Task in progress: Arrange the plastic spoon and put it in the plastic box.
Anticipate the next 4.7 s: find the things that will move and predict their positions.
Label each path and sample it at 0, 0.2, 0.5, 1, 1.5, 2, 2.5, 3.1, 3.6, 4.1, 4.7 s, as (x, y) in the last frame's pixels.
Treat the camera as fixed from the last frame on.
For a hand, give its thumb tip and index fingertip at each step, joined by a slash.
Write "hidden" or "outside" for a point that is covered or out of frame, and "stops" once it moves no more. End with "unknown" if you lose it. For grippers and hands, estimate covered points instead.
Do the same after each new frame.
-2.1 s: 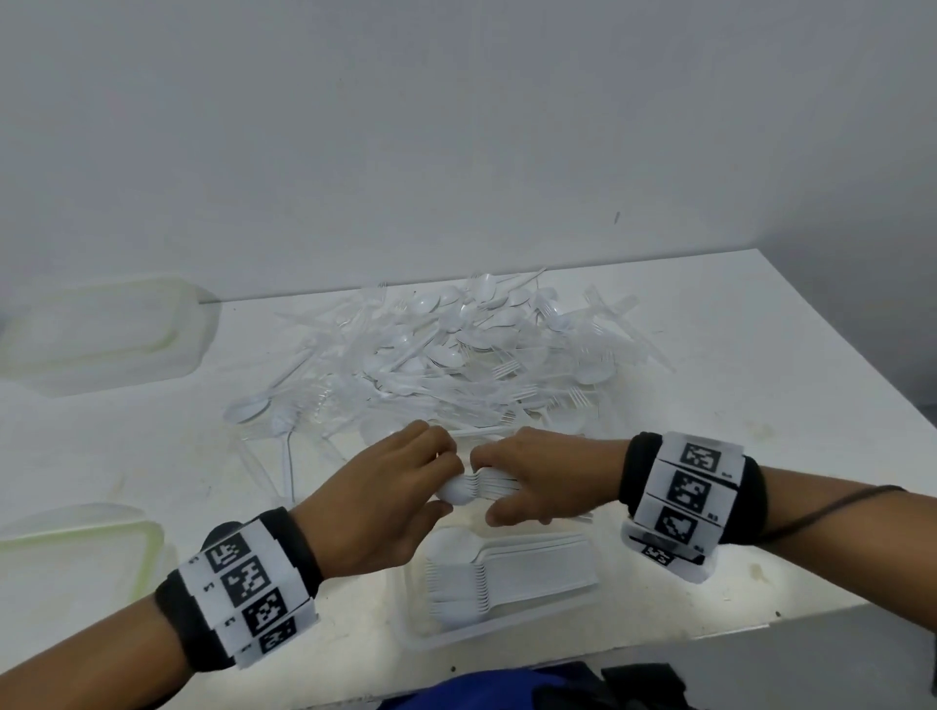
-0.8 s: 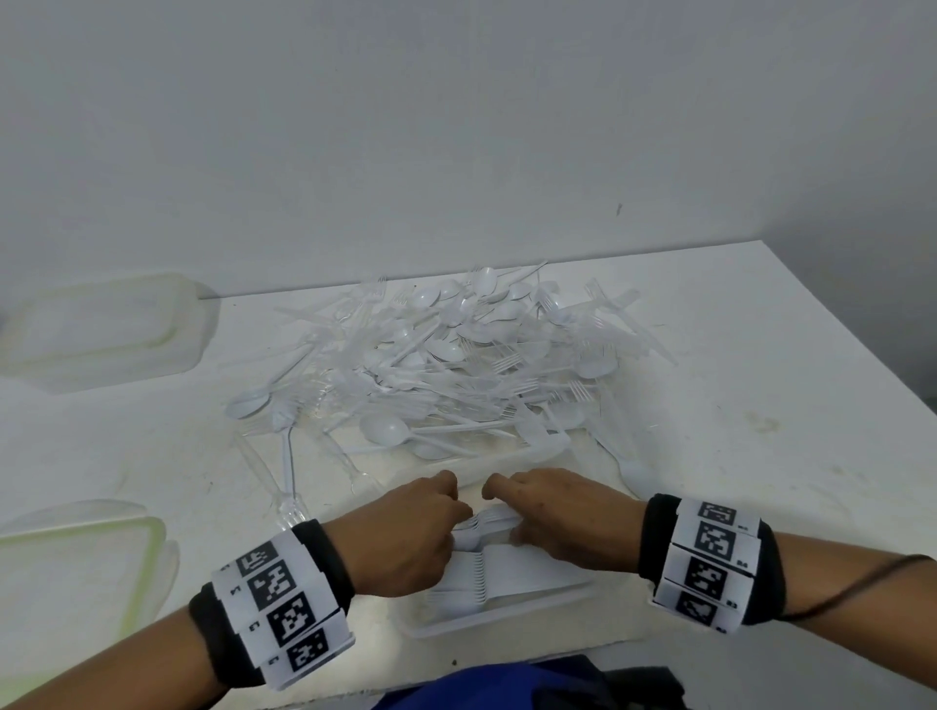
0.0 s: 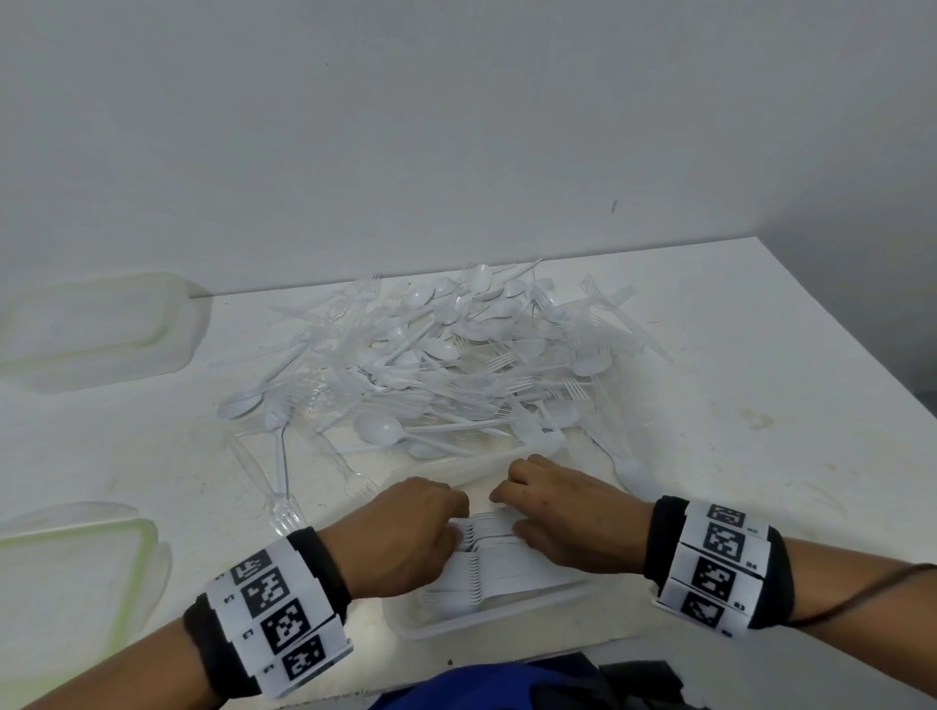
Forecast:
stack of white plastic spoons: (488, 527) (490, 530) (490, 529) (478, 542) (471, 537) (480, 536) stops
left hand: (463, 522)/(464, 520) (458, 512)/(480, 502) (455, 513)/(487, 498) (437, 519)/(468, 520) (431, 511)/(456, 519) (450, 506)/(473, 499) (420, 391)/(440, 395) (345, 326)/(361, 327) (336, 335)/(350, 336) (326, 322)/(342, 324) (360, 323)/(376, 326)
right hand: (511, 521)/(496, 498) (512, 512)/(510, 514) (517, 505)/(510, 512) (505, 526)/(503, 529) (497, 522)/(498, 520) (499, 466)/(505, 477) (511, 320)/(508, 330) (444, 335)/(469, 336) (492, 334)/(498, 333) (463, 338)/(461, 334) (466, 343)/(468, 339)

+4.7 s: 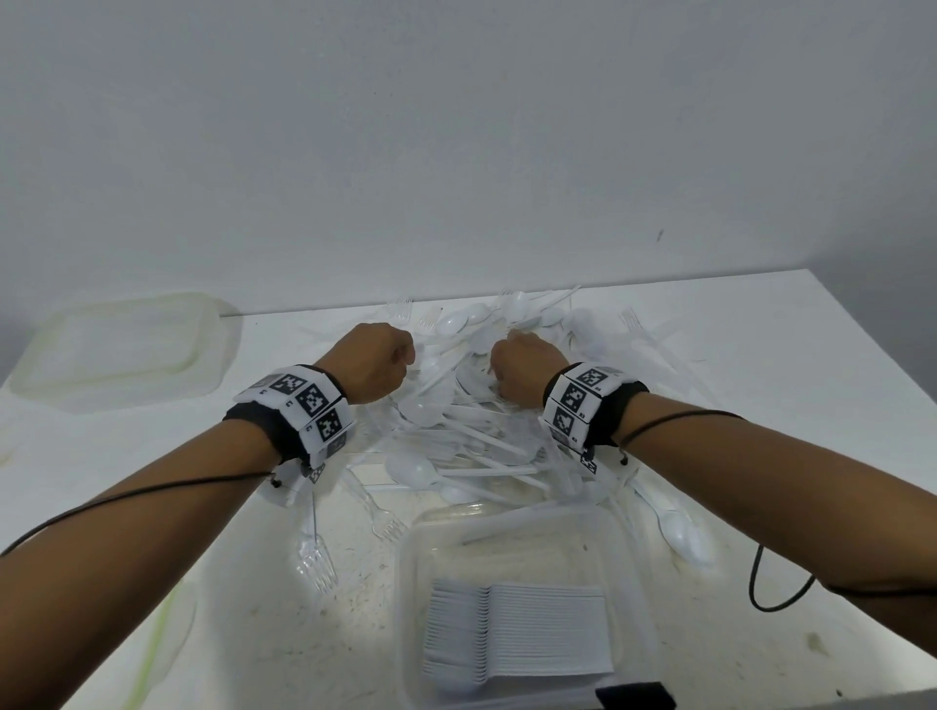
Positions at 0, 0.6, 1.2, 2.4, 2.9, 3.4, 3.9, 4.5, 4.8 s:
bunch of white plastic spoons: hidden (484, 346) (595, 251) (527, 353) (523, 353) (526, 330) (521, 352) (555, 292) (591, 297)
few white plastic spoons: hidden hidden hidden (406, 324) (392, 339) (390, 341) (392, 347) (428, 328) (448, 318)
left hand: (394, 357)/(409, 359) (457, 360)/(441, 357) (461, 352)/(456, 350) (373, 326)/(376, 329) (354, 343)/(361, 348) (350, 345)/(359, 349) (353, 353)/(362, 356) (402, 342)/(401, 354) (425, 332)/(419, 344)
right hand: (502, 379)/(503, 374) (481, 364)/(486, 358) (585, 240)/(580, 250) (525, 361)/(553, 353) (524, 383)/(554, 370) (545, 366)/(547, 362) (540, 368)/(548, 365) (547, 300)/(548, 314) (591, 304)/(592, 310)

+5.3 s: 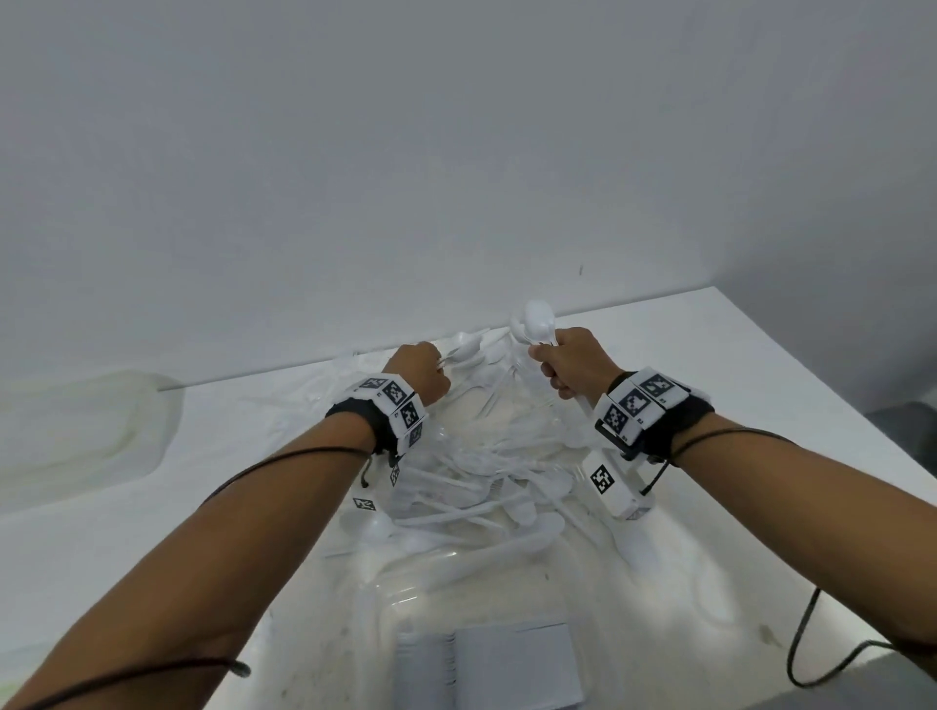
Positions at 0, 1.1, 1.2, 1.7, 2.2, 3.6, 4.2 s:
bunch of white plastic spoons: (543, 334) (500, 363) (491, 365) (465, 372) (482, 362) (477, 399) (474, 403)
few white plastic spoons: (457, 351) (390, 368) (373, 354) (386, 350) (411, 373) (421, 376) (429, 388)
left hand: (437, 377)/(431, 383) (367, 392)/(356, 403) (343, 376)/(339, 381) (391, 385)/(388, 391) (416, 409)/(416, 408) (417, 406)/(436, 416) (441, 415)/(438, 422)
right hand: (534, 352)/(540, 355) (494, 376)/(495, 373) (486, 380)/(493, 372) (463, 380)/(457, 382) (473, 369)/(466, 371) (471, 385)/(460, 390) (459, 390)/(454, 393)

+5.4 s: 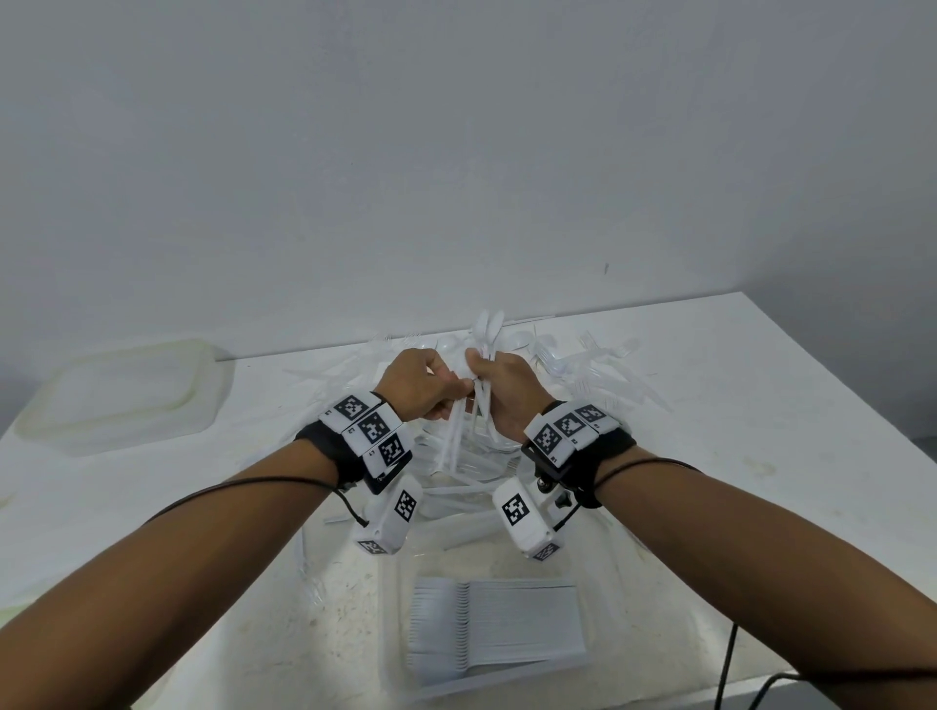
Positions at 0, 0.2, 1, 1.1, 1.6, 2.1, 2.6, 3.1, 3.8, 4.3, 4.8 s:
bunch of white plastic spoons: (480, 375) (480, 373) (468, 393) (464, 396) (460, 389) (460, 394) (457, 406) (453, 407) (467, 520) (478, 544) (480, 556)
left hand: (473, 383)/(446, 384) (458, 368)/(446, 368) (426, 358)/(442, 360) (429, 353)/(445, 353) (439, 350)/(458, 356) (450, 347)/(454, 324) (446, 359)/(452, 331) (434, 368)/(438, 352) (442, 532)/(446, 518) (444, 567)/(455, 548) (406, 608)/(432, 594)
right hand: (467, 356)/(458, 368) (464, 365)/(458, 368) (458, 387)/(445, 392) (458, 391)/(443, 399) (449, 360)/(435, 390) (444, 374)/(438, 396) (447, 394)/(433, 408) (439, 424)/(453, 417) (496, 525)/(488, 521) (513, 539)/(503, 537) (537, 547)/(497, 539)

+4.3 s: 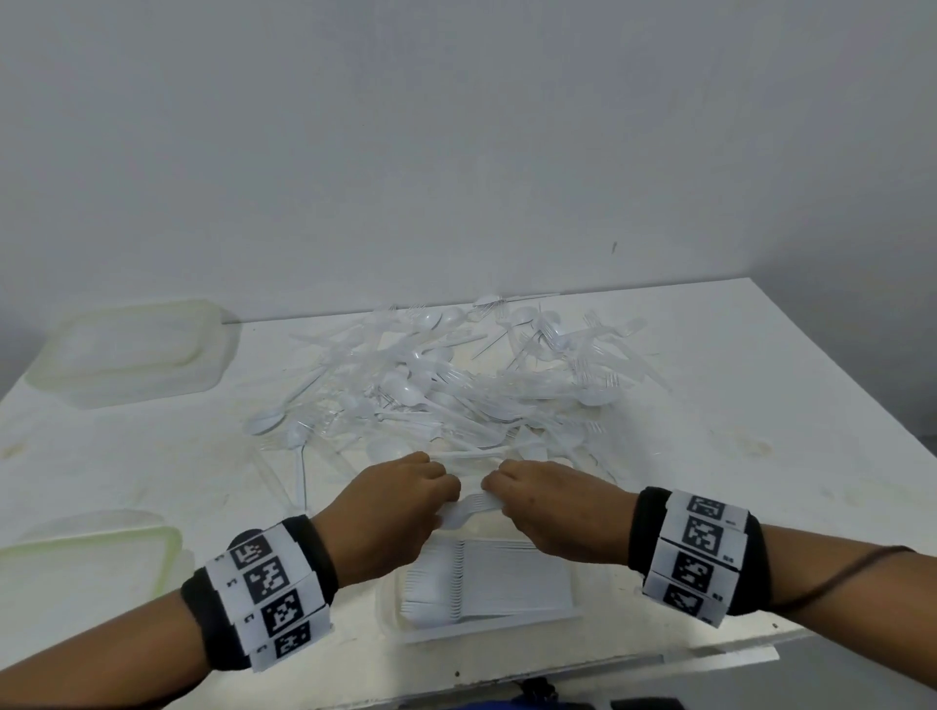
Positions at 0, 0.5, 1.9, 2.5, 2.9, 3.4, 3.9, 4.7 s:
small bunch of white plastic spoons: hidden hidden hidden hidden hidden (455, 371) (409, 384) (404, 387)
left hand: (441, 524)/(452, 507) (403, 561)/(428, 549) (444, 512)/(455, 518) (381, 381)/(397, 393) (364, 375)/(380, 376) (361, 366)/(371, 366) (304, 357)/(324, 362) (338, 342)/(355, 349)
right hand: (509, 500)/(499, 500) (531, 510)/(493, 501) (518, 508)/(511, 515) (454, 432)/(458, 424) (445, 451)/(445, 437) (480, 392)/(481, 391) (436, 394)/(451, 388) (426, 410)/(444, 391)

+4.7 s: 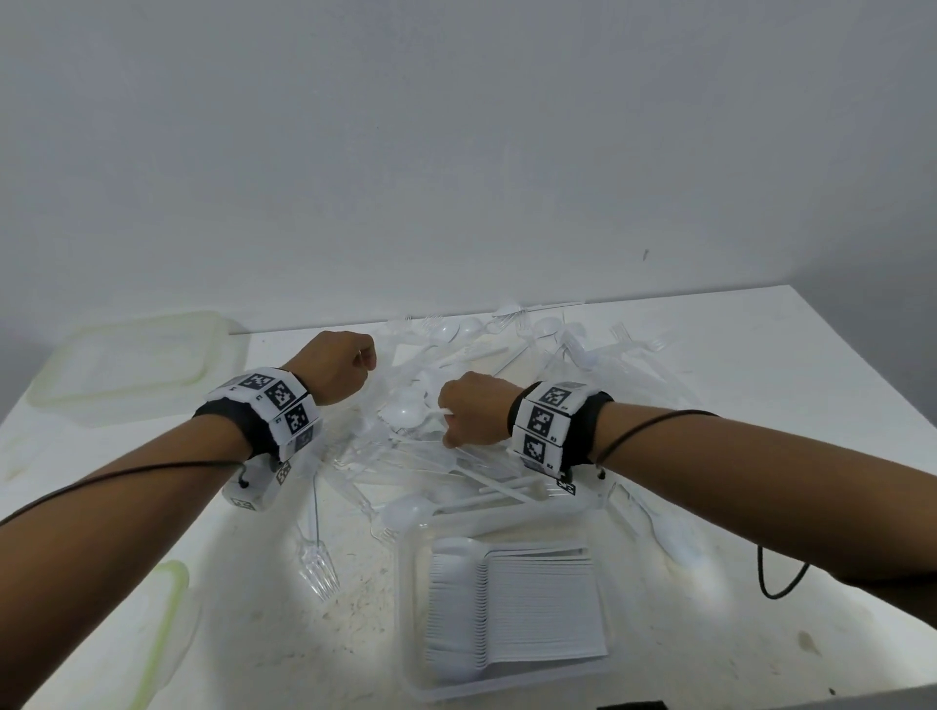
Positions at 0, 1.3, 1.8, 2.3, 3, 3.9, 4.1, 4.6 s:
small bunch of white plastic spoons: (422, 413) (426, 408) (473, 376) (505, 337) (484, 394) (470, 391) (477, 418) (511, 541)
left hand: (350, 361)/(369, 367) (420, 353)/(414, 351) (420, 336)/(416, 337) (394, 349)/(397, 355) (470, 402)/(466, 380) (442, 375)/(447, 371) (436, 419)/(451, 412) (433, 510)/(447, 525)
right hand: (445, 436)/(464, 418) (455, 416)/(471, 415) (502, 390)/(522, 395) (515, 372)/(514, 387) (482, 393)/(475, 412) (481, 415)/(485, 411) (512, 436)/(522, 453) (566, 537)/(563, 541)

